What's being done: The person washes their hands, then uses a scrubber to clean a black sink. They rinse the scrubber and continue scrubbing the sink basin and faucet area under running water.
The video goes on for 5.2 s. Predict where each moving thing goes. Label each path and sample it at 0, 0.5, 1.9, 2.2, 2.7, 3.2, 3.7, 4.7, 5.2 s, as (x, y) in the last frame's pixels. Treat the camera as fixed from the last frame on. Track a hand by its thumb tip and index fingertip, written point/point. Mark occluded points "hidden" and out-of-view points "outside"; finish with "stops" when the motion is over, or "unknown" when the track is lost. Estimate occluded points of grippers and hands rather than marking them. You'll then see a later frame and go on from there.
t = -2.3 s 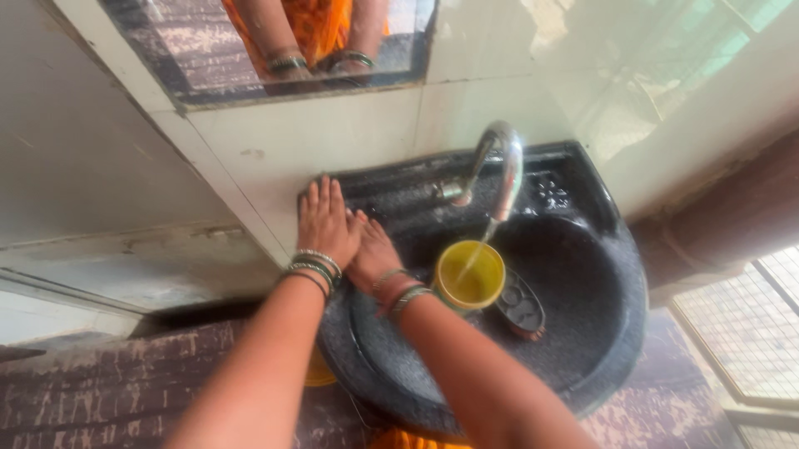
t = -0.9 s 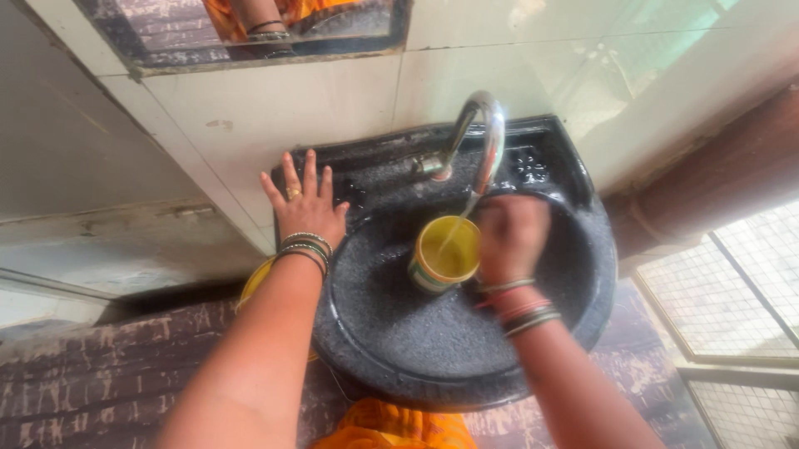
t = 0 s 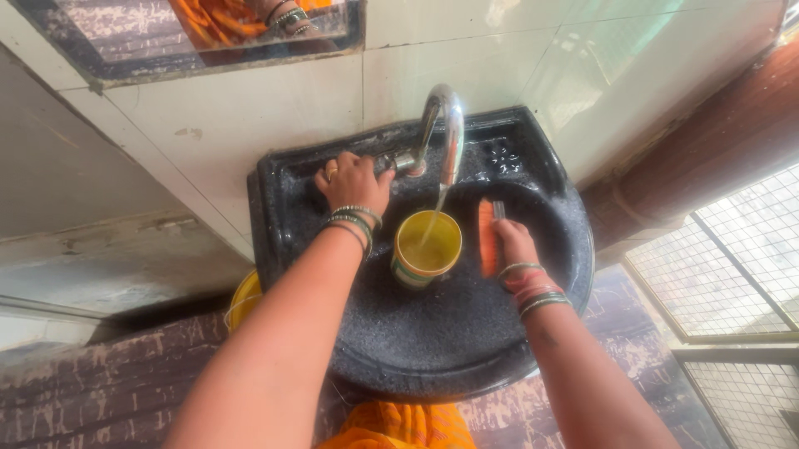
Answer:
black scrub brush with orange bristles: (492, 237) (483, 219) (465, 233) (398, 233) (332, 179) (326, 173) (322, 179) (312, 210) (322, 214)
left hand: (392, 173)/(374, 170) (383, 148)/(382, 153) (378, 189)/(373, 157) (325, 164)/(279, 137) (296, 173)/(263, 153) (295, 174)/(259, 154) (296, 172)/(258, 153) (285, 171)/(249, 156) (264, 176)/(244, 164)
right hand: (496, 218)/(496, 216) (490, 199)/(486, 201) (473, 209)/(462, 212) (401, 206)/(390, 214) (317, 209)/(333, 172) (311, 212)/(318, 171) (315, 217)/(321, 176) (308, 239)/(309, 195) (309, 243)/(312, 198)

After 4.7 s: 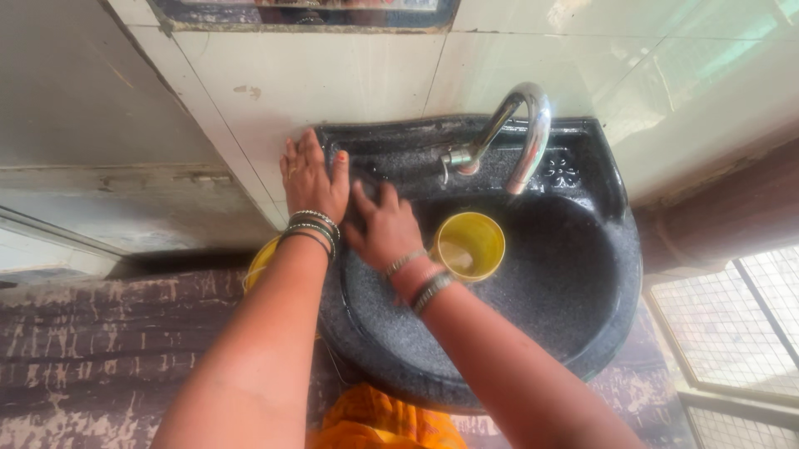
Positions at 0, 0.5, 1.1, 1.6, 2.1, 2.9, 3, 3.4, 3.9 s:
black scrub brush with orange bristles: (366, 202) (375, 208) (363, 177) (371, 191) (389, 176) (385, 174) (368, 199) (366, 196) (383, 193)
left hand: (343, 154)/(308, 131) (321, 155)/(301, 138) (330, 158)/(302, 141) (325, 158)/(299, 137) (322, 159)/(296, 140) (342, 163)/(319, 140) (342, 161)/(320, 138) (341, 161)/(320, 141) (336, 159)/(315, 140)
right hand: (352, 230)/(363, 184) (354, 234)/(365, 188) (345, 205)/(360, 163) (361, 211)/(358, 167) (371, 209)/(376, 171) (362, 212)/(374, 173) (356, 225)/(362, 182) (348, 225)/(353, 182) (364, 217)/(368, 176)

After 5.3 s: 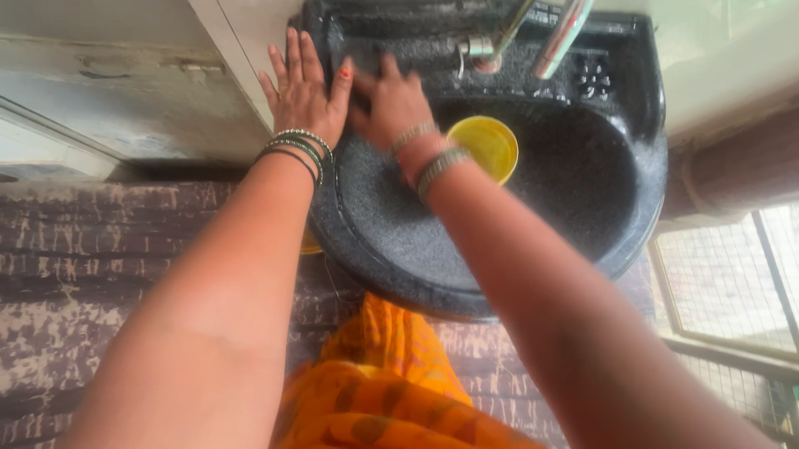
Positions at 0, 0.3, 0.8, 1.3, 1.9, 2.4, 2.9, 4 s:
black scrub brush with orange bristles: (371, 85) (379, 55) (360, 122) (363, 73) (362, 57) (356, 50) (354, 85) (390, 63)
left hand: (348, 70)/(302, 38) (341, 69)/(300, 44) (339, 65)/(299, 44) (330, 96)/(287, 71) (333, 114)/(286, 81) (335, 117)/(289, 78) (338, 115)/(296, 78) (345, 116)/(303, 78)
right hand: (351, 107)/(347, 58) (364, 99)/(363, 50) (342, 161)/(340, 113) (342, 111)/(346, 64) (339, 95)/(346, 45) (338, 92)/(345, 44) (339, 121)/(342, 71) (367, 97)/(381, 50)

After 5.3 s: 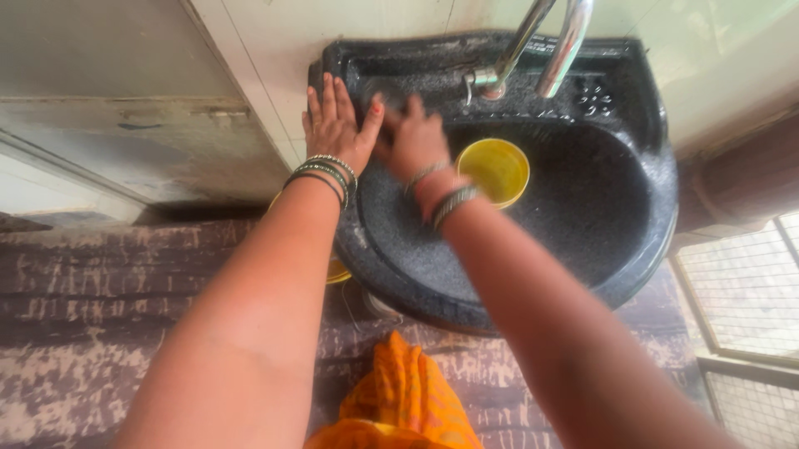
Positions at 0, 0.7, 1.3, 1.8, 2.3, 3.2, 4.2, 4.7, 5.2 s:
black scrub brush with orange bristles: (391, 110) (383, 106) (413, 86) (400, 96) (410, 89) (426, 91) (466, 114) (359, 69) (349, 74)
left hand: (380, 103)/(332, 77) (381, 99)/(335, 75) (378, 94)/(334, 74) (382, 94)/(340, 72) (382, 96)/(341, 75) (385, 95)/(345, 72) (421, 79)/(371, 57) (354, 127)/(315, 74) (345, 131)/(309, 77)
right hand: (373, 140)/(376, 98) (378, 125)/(376, 85) (392, 124)/(399, 81) (383, 128)/(392, 83) (391, 130)/(399, 85) (393, 136)/(408, 90) (445, 143)/(463, 105) (363, 119)/(354, 69) (355, 116)/(345, 71)

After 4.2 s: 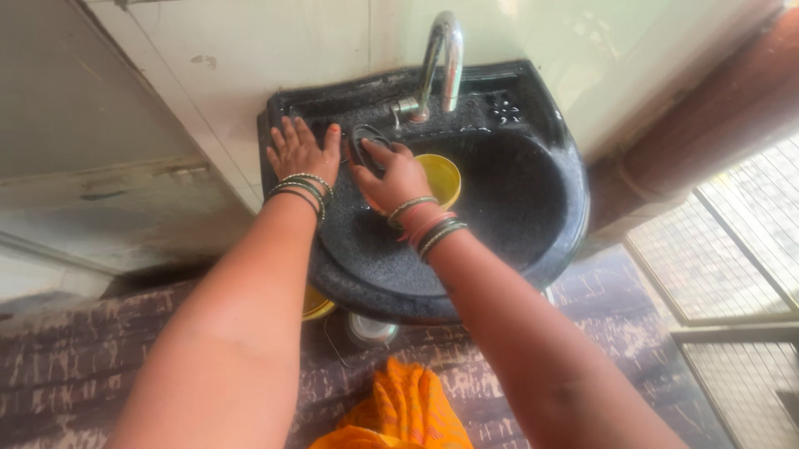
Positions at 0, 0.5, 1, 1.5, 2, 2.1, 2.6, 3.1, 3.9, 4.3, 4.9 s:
black scrub brush with orange bristles: (371, 147) (281, 127) (277, 133) (285, 130) (295, 124) (273, 129) (281, 130) (280, 139) (301, 150) (288, 152) (289, 169)
left hand: (334, 127)/(293, 117) (290, 174)/(250, 138) (285, 179)/(246, 141) (282, 176)/(243, 141) (281, 177)/(242, 140) (281, 173)/(243, 140) (280, 179)/(240, 145) (275, 184)/(236, 149) (275, 179)/(237, 143) (272, 160)/(243, 148) (250, 149)/(237, 152)
right hand: (357, 172)/(368, 141) (292, 165)/(277, 128) (288, 165)/(273, 131) (291, 165)/(277, 130) (294, 161)/(287, 121) (282, 166)/(265, 130) (288, 168)/(272, 130) (286, 176)/(273, 139) (304, 183)/(288, 150) (281, 183)/(275, 153) (284, 203)/(274, 168)

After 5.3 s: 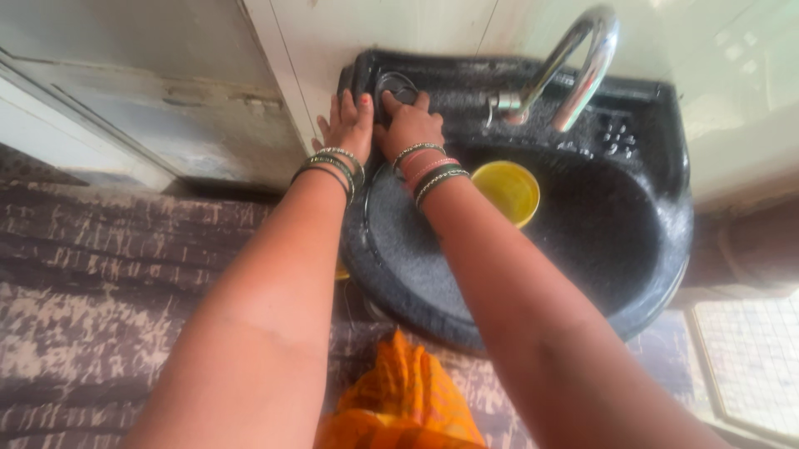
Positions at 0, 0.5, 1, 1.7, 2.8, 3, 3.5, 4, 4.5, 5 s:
black scrub brush with orange bristles: (398, 97) (407, 101) (424, 94) (414, 115) (414, 97) (401, 149) (412, 129) (414, 105) (428, 98) (426, 99)
left hand: (367, 95)/(343, 90) (376, 118)/(341, 101) (380, 127)/(345, 107) (382, 114)/(354, 104) (382, 116)/(356, 106) (382, 119)/(355, 108) (389, 130)/(357, 114) (394, 165)/(359, 129) (418, 197)/(371, 131) (401, 179)/(371, 131)
right hand: (376, 129)/(385, 91) (384, 135)/(394, 98) (402, 127)/(412, 88) (389, 145)/(401, 106) (386, 124)/(402, 88) (374, 181)/(392, 140) (385, 157)/(402, 121) (391, 135)/(405, 98) (399, 118)/(412, 85) (403, 113)/(417, 84)

